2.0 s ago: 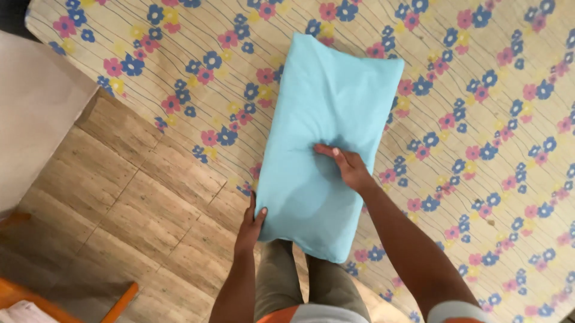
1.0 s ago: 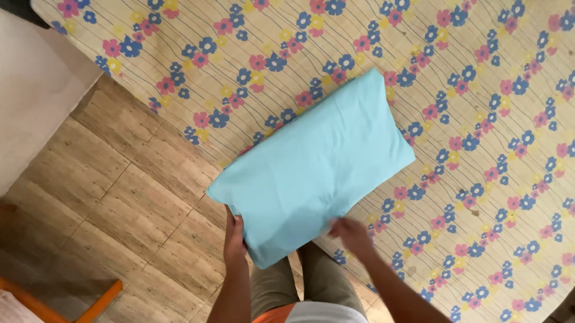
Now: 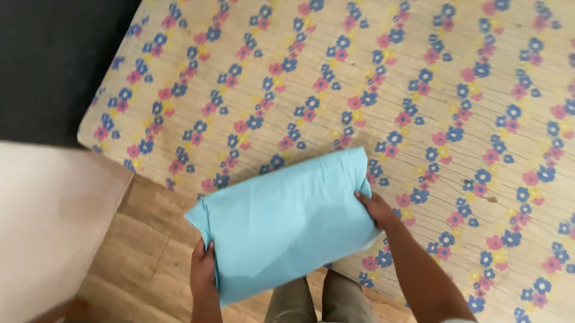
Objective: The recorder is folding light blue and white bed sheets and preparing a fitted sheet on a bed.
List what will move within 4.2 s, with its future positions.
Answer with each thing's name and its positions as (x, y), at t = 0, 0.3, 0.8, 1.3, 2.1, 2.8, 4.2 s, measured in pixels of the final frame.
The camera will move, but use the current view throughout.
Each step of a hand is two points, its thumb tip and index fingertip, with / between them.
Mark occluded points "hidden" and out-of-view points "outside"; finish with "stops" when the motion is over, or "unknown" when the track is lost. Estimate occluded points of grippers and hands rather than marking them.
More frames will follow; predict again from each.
light blue pillow: (287, 223) (320, 243) outside outside outside outside outside
left hand: (214, 242)/(214, 233) (238, 229)/(241, 217) (409, 284)/(412, 275) outside outside outside outside
right hand: (355, 193)/(355, 195) (413, 251)/(406, 248) outside outside outside outside outside

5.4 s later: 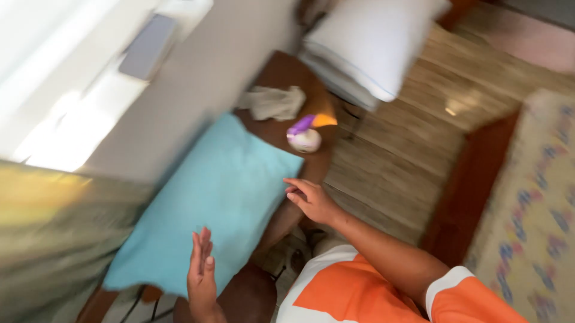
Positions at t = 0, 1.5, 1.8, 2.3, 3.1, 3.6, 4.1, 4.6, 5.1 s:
left hand: (211, 254)/(196, 232) outside outside outside outside outside outside outside outside
right hand: (289, 194)/(286, 177) outside outside outside outside outside outside outside outside

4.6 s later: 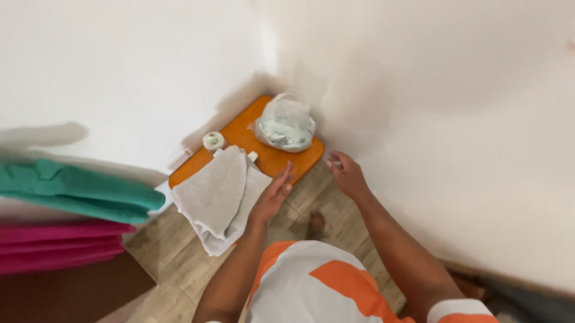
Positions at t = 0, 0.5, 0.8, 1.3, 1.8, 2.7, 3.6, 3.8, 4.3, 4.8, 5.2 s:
translucent plastic bag: (287, 122) (286, 126) (280, 121) (288, 141) (258, 243) outside outside outside outside outside outside
folded pale mint bed sheets: (286, 128) (284, 129) (278, 126) (293, 150) (275, 252) outside outside outside outside stops
left hand: (290, 186)/(288, 166) (286, 139)/(280, 127) (287, 127)/(280, 114) (308, 175)/(279, 172) (321, 287)/(289, 307) outside outside outside outside outside outside
right hand: (329, 164)/(331, 155) (304, 118)/(304, 110) (301, 95)/(300, 98) (276, 102)/(278, 109) outside outside outside outside outside outside outside

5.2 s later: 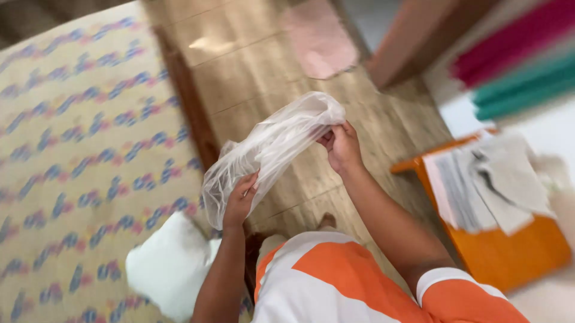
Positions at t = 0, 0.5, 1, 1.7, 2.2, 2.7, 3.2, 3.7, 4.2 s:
translucent plastic bag: (268, 153) (469, 164) outside outside outside outside hidden hidden hidden
left hand: (257, 186)/(258, 175) (418, 171)/(428, 165) (531, 174)/(548, 175) outside outside (498, 177)/(493, 155) (324, 203)/(304, 190) (228, 245)/(211, 248) (195, 287)/(180, 292)
right hand: (332, 120)/(324, 114) (564, 194)/(556, 182) outside outside outside outside/(572, 138) (343, 143)/(334, 142) (209, 188)/(207, 188) (151, 241)/(145, 227)

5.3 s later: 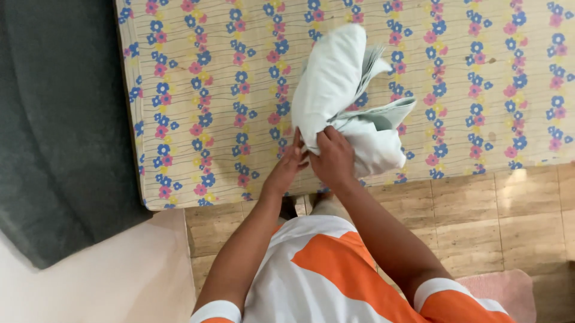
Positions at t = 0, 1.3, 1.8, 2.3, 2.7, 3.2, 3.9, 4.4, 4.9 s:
folded pale mint bed sheets: (346, 108) (285, 128) (300, 141) (318, 137) (312, 137) (284, 132) stops
bunched pale mint fitted sheet: hidden hidden hidden (310, 128) (310, 128) (310, 128) (267, 149) (288, 124) (391, 22)
left hand: (298, 149)/(296, 132) (254, 187)/(252, 173) (281, 182)/(277, 170) (280, 189)/(276, 175) (258, 192)/(256, 177) (216, 162)/(220, 144) (243, 178)/(233, 161) (250, 156)/(240, 141) (276, 163)/(267, 152)
right hand: (312, 149)/(313, 136) (290, 156)/(297, 136) (394, 148)/(391, 149) (296, 168)/(303, 162) (289, 158)/(298, 149) (225, 163)/(217, 158) (256, 165)/(263, 140) (309, 137)/(313, 113) (406, 52)/(418, 38)

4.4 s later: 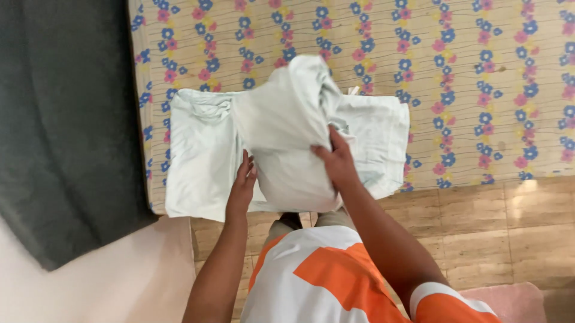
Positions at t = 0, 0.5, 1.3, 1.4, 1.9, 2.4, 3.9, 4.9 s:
folded pale mint bed sheets: (270, 157) (270, 157) (284, 107) (269, 107) (212, 121) (202, 113) outside outside
bunched pale mint fitted sheet: (292, 135) (397, 34) (390, 42) stops
left hand: (254, 166)/(245, 150) (280, 172)/(271, 161) (278, 173)/(270, 163) (270, 169)/(264, 159) (210, 166)/(198, 153) (199, 158)/(199, 154) outside outside
right hand: (313, 149)/(318, 125) (412, 64)/(425, 50) (355, 146)/(359, 145) (316, 145)/(322, 148) (302, 151)/(319, 141) (277, 147)/(286, 137) outside outside

